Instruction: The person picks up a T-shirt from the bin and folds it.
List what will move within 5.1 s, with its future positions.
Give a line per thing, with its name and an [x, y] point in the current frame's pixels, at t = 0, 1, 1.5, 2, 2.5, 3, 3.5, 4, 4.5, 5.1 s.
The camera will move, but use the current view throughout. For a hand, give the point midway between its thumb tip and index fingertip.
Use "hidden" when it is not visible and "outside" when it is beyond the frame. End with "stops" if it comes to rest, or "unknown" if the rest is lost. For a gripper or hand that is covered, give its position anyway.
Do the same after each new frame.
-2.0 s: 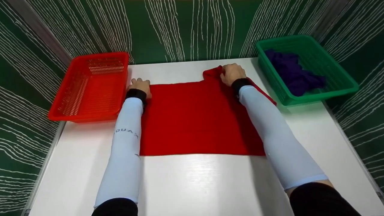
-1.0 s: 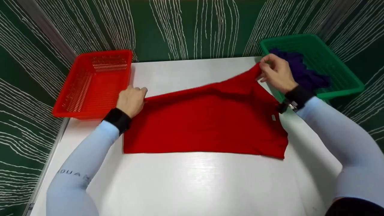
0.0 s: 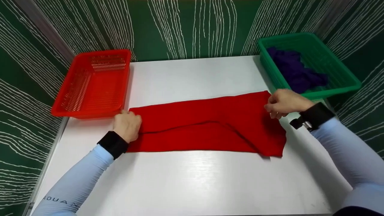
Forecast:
left hand: [143, 126] [159, 128] [150, 128] [204, 138] [241, 139] [241, 136] [230, 139] [224, 118] [241, 126] [206, 111]
right hand: [276, 110] [238, 123] [273, 101] [264, 116] [269, 129] [266, 123] [270, 118] [267, 108] [249, 117] [230, 108]

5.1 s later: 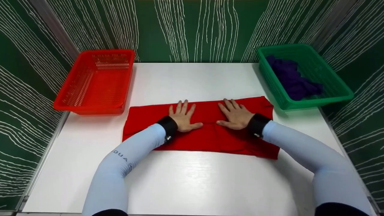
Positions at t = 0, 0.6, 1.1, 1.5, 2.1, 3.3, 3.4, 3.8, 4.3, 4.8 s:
red T-shirt: [205, 127] [204, 126] [203, 125] [202, 121] [201, 116] [205, 117] [205, 118] [205, 117] [205, 116] [205, 113]
left hand: [205, 113] [158, 115] [170, 121] [172, 124] [210, 138] [205, 173] [201, 178] [203, 175] [202, 169] [206, 161]
right hand: [228, 111] [258, 107] [235, 131] [232, 133] [217, 95] [226, 149] [230, 164] [231, 176] [234, 167] [228, 164]

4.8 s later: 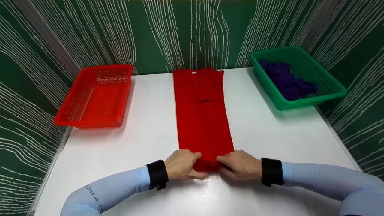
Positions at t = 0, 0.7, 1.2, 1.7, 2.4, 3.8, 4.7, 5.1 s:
red T-shirt: [202, 119] [201, 117] [201, 106] [201, 104] [200, 104] [199, 102] [200, 113] [201, 116]
left hand: [207, 166] [201, 149] [193, 98] [195, 101] [208, 118] [197, 129] [191, 140] [190, 119]
right hand: [228, 167] [226, 149] [219, 95] [216, 96] [209, 115] [224, 123] [232, 139] [229, 112]

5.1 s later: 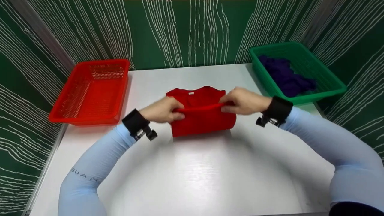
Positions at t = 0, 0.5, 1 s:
red T-shirt: [201, 113] [198, 103] hidden
left hand: [189, 117] [186, 81] unknown
right hand: [229, 109] [219, 77] unknown

